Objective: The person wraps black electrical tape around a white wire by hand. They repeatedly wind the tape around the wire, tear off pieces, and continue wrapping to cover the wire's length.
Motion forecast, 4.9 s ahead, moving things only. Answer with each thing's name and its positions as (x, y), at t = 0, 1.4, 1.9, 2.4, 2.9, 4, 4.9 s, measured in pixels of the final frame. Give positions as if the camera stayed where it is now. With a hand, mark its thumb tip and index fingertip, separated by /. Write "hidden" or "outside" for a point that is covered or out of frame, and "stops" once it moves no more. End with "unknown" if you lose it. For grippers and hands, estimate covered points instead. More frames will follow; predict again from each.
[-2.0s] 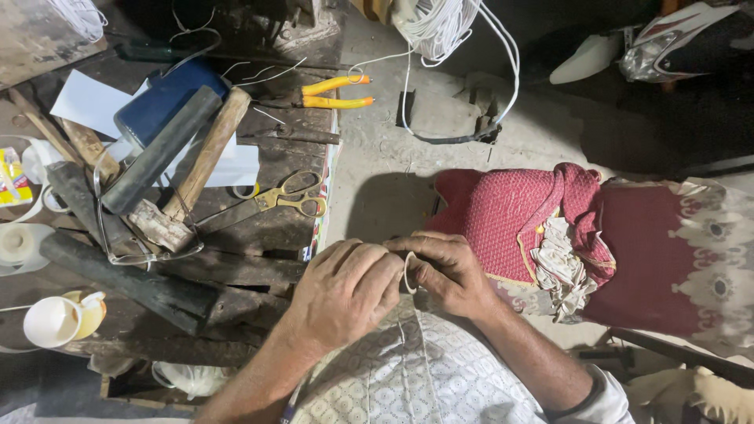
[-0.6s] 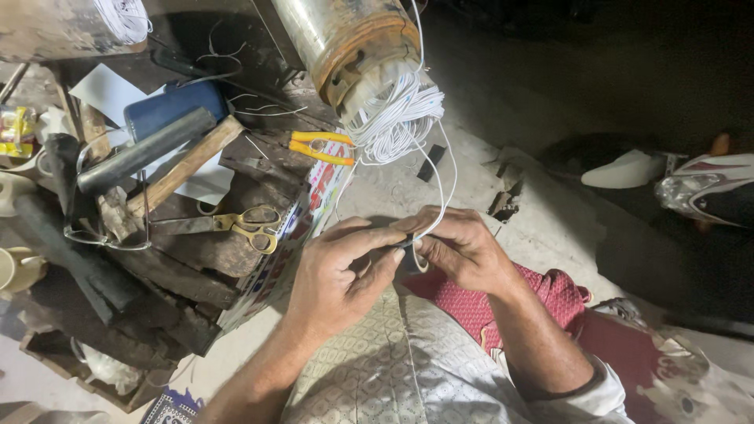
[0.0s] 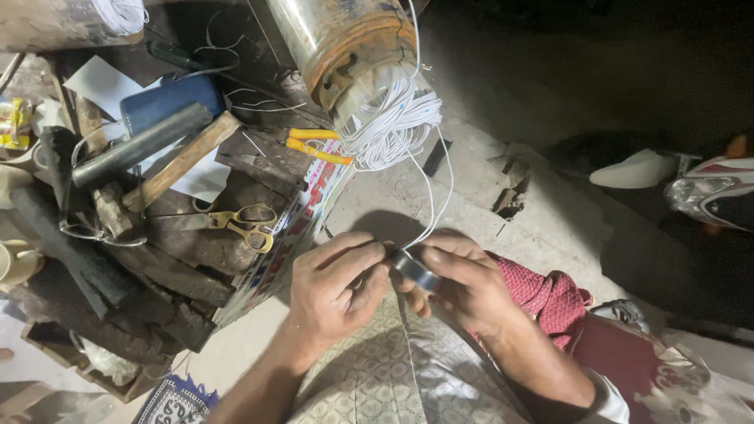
black electrical tape roll: (415, 270) (398, 261) (403, 271) (401, 226) (391, 243) (396, 229) (387, 266)
white wire with taped splice: (395, 251) (386, 253) (382, 255) (366, 247) (368, 253) (376, 258) (376, 262)
left hand: (383, 265)/(384, 245) (381, 270)/(377, 256) (378, 266)/(369, 251) (336, 268)/(332, 262) (385, 237)/(401, 214) (376, 287)/(365, 188) (380, 261)/(381, 238)
right hand: (437, 262)/(409, 265) (418, 278)/(403, 266) (390, 307)/(400, 277) (397, 255)/(417, 232) (392, 233)/(409, 227) (396, 256)/(418, 250) (402, 266)/(397, 247)

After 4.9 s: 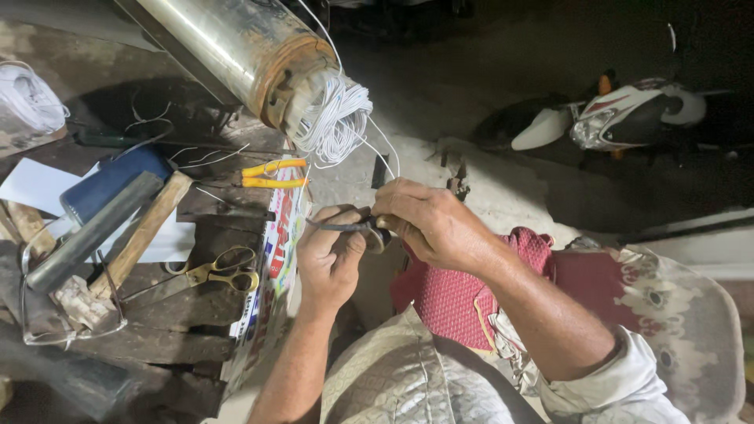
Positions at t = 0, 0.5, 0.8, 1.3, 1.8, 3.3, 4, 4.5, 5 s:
black electrical tape roll: (373, 234) (356, 227) (360, 205) (380, 246) (364, 202) (370, 210) (348, 268) (356, 262) (351, 218)
white wire with taped splice: (363, 225) (370, 226) (363, 231) (366, 225) (358, 225) (364, 228) (343, 241) (352, 243) (342, 238)
left hand: (365, 231)/(359, 214) (357, 228)/(375, 246) (359, 242)/(350, 185) (376, 244)/(382, 236) (357, 237)/(347, 182) (367, 244)/(363, 181) (343, 262)/(353, 258) (345, 257)/(350, 276) (342, 266)/(345, 188)
right hand: (386, 223)/(375, 208) (385, 235)/(375, 216) (378, 224)/(390, 213) (389, 227)/(372, 217) (371, 218)/(386, 212) (371, 213)/(397, 216) (383, 253)/(350, 232) (365, 247)/(364, 233) (354, 241)/(372, 239)

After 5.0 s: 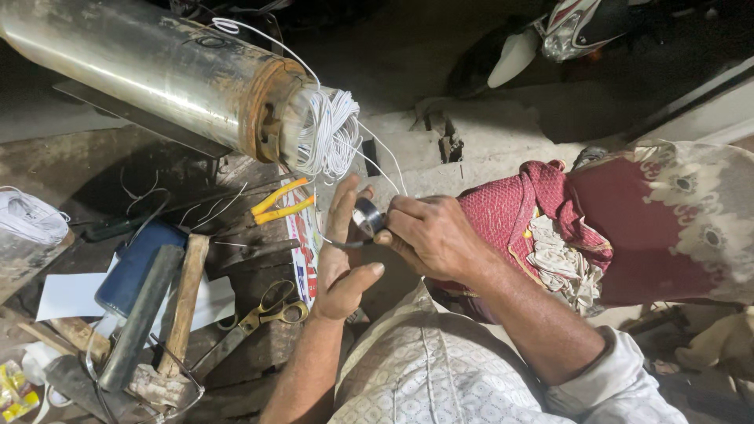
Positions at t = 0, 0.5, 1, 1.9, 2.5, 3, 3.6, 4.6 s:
black electrical tape roll: (368, 218) (374, 250) (357, 273) (369, 270) (357, 256) (364, 239) (358, 271) (380, 247)
white wire with taped splice: (365, 241) (368, 246) (365, 252) (353, 255) (364, 250) (359, 242) (358, 249) (371, 241)
left hand: (376, 269)/(353, 190) (360, 248)/(362, 232) (358, 266)/(368, 271) (348, 262)/(359, 246) (350, 257)/(367, 260) (354, 255)/(368, 221) (359, 267)/(365, 271) (379, 250)/(382, 224)
right hand: (378, 240)/(395, 231) (386, 239)/(382, 221) (394, 255)/(376, 243) (378, 257)/(363, 241) (374, 262)/(370, 242) (371, 233)/(379, 226) (395, 259)/(362, 246) (378, 242)/(384, 226)

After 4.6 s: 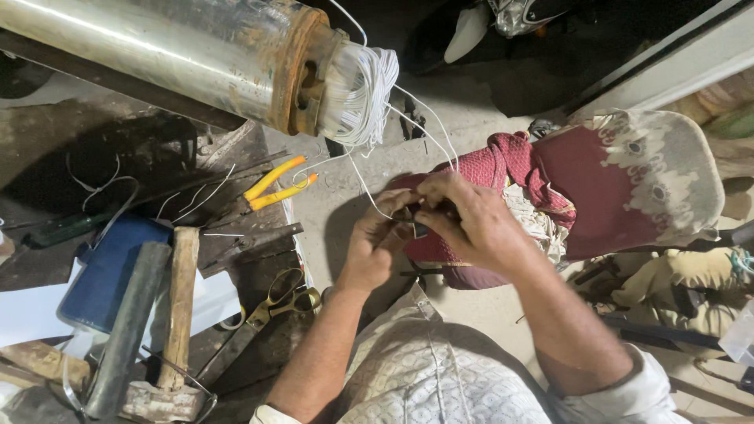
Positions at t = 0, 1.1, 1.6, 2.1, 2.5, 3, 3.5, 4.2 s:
black electrical tape roll: (415, 221) (409, 193) (394, 231) (393, 212) (403, 206) (383, 240) (394, 191) (391, 222)
white wire with taped splice: (410, 214) (409, 206) (399, 211) (406, 213) (398, 214) (388, 218) (389, 212) (392, 204)
left hand: (406, 226)/(413, 197) (402, 215)/(396, 168) (387, 234)/(402, 218) (392, 208)/(407, 209) (391, 226)/(412, 186) (374, 237)/(382, 235) (388, 194)/(404, 187) (390, 222)/(394, 224)
right hand: (419, 215)/(423, 197) (422, 204)/(430, 197) (430, 219)/(407, 207) (409, 227)/(416, 210) (401, 206)/(416, 205) (412, 224)/(394, 212) (403, 209)/(413, 207) (409, 206)/(399, 197)

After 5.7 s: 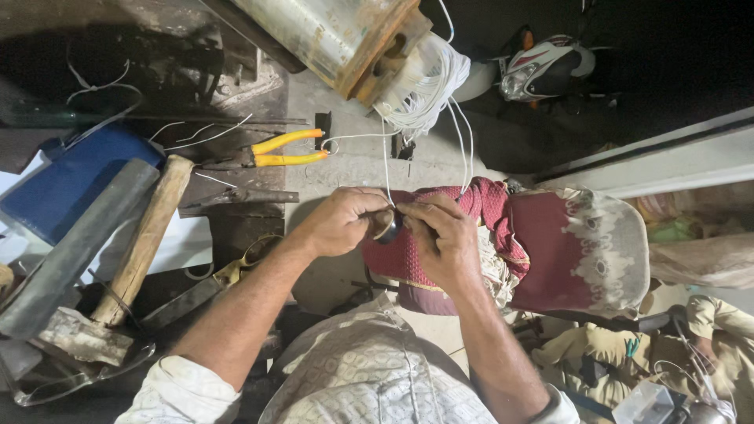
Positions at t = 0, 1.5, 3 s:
black electrical tape roll: (384, 225) (370, 232) (381, 239)
white wire with taped splice: (395, 207) (390, 218) (409, 228)
left hand: (381, 219)/(387, 223) (368, 223)/(384, 215) (396, 253)/(380, 224)
right hand: (412, 219)/(401, 205) (403, 229)/(406, 217) (432, 249)/(431, 224)

